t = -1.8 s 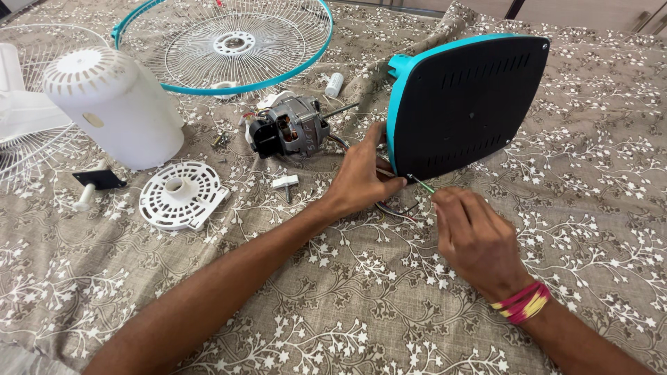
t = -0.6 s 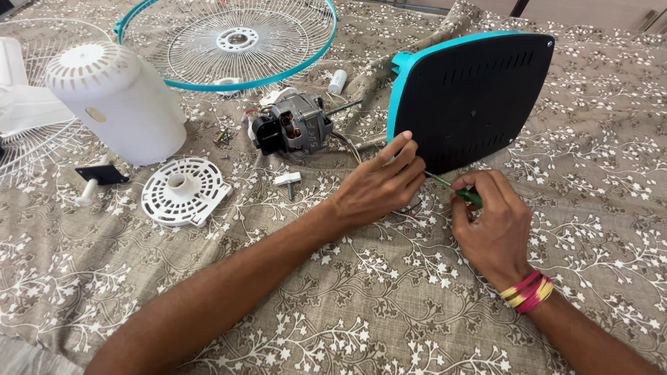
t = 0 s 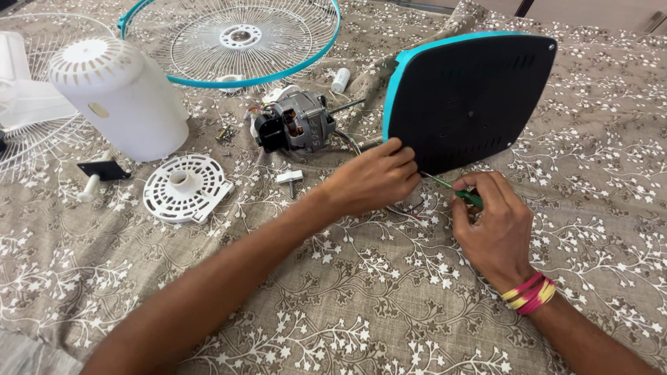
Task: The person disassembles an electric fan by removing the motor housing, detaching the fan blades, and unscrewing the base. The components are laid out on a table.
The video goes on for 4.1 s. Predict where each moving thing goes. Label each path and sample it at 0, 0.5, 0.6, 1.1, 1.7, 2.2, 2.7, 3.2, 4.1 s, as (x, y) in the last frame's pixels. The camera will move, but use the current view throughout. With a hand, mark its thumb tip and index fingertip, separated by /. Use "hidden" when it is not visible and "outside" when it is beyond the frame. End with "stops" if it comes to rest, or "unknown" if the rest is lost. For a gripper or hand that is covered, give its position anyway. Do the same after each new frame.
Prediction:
black and teal fan base: (469, 104) (469, 104) (469, 104) (469, 104) (466, 104) (458, 112) (423, 106) (417, 110) (410, 107)
green screwdriver: (461, 193) (456, 192) (456, 193) (453, 193) (472, 191) (543, 166) (499, 169) (540, 129) (606, 32)
left hand: (399, 178)/(395, 173) (316, 183)/(320, 191) (318, 183)/(320, 187) (368, 139)/(372, 127) (387, 152)/(381, 123) (369, 149)/(358, 124) (408, 27)/outside (506, 66)/(475, 59) (500, 64)/(452, 53)
right hand: (460, 196)/(461, 188) (453, 195)/(456, 188) (453, 195)/(456, 187) (456, 187)/(455, 187) (460, 182)/(472, 191) (529, 159)/(539, 172) (473, 176)/(478, 166) (538, 140)/(524, 124) (596, 17)/(594, 27)

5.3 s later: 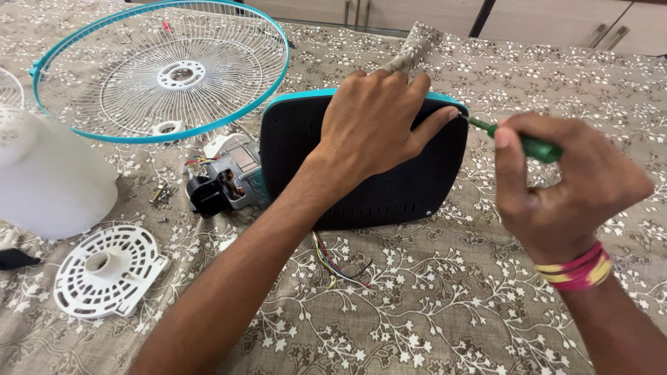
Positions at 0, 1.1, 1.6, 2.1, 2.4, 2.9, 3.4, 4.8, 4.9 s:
black and teal fan base: (363, 160) (315, 165) (250, 176) (228, 156) (227, 158) (240, 160) (252, 163) (261, 162) (262, 161)
green screwdriver: (513, 138) (472, 167) (417, 95) (350, 3) (321, 33) (318, 56) (349, 90) (353, 75) (347, 78)
left hand: (454, 114)/(405, 101) (422, 122)/(360, 127) (320, 24)/(267, 96) (265, 0)/(231, 74) (265, 4)/(235, 73) (296, 19)/(261, 83) (320, 53)/(262, 94) (324, 68)/(285, 83) (324, 69)/(285, 85)
right hand: (512, 126)/(515, 127) (460, 169)/(465, 162) (407, 85)/(402, 80) outside (300, 38)/(313, 6) (316, 76)/(311, 30) (346, 93)/(367, 89) (344, 76)/(370, 75) (346, 82)/(358, 82)

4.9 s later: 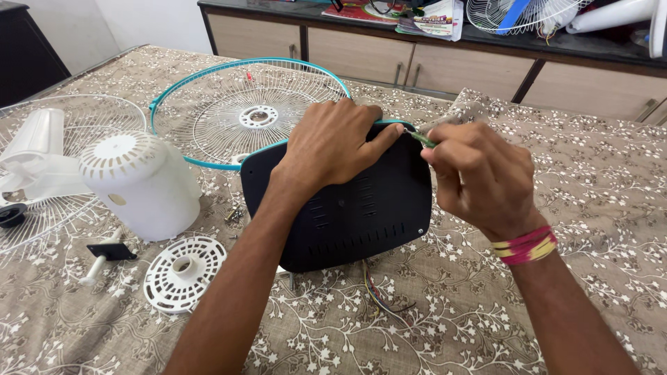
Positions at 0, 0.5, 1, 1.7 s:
green screwdriver: (427, 143) (418, 137) (420, 131) (450, 127)
left hand: (401, 130)/(363, 137) (399, 128)/(364, 135) (401, 128)/(365, 134) (402, 133)/(404, 111)
right hand: (424, 145)/(437, 148) (408, 150)/(425, 129) (415, 150)/(425, 126) (437, 132)/(453, 106)

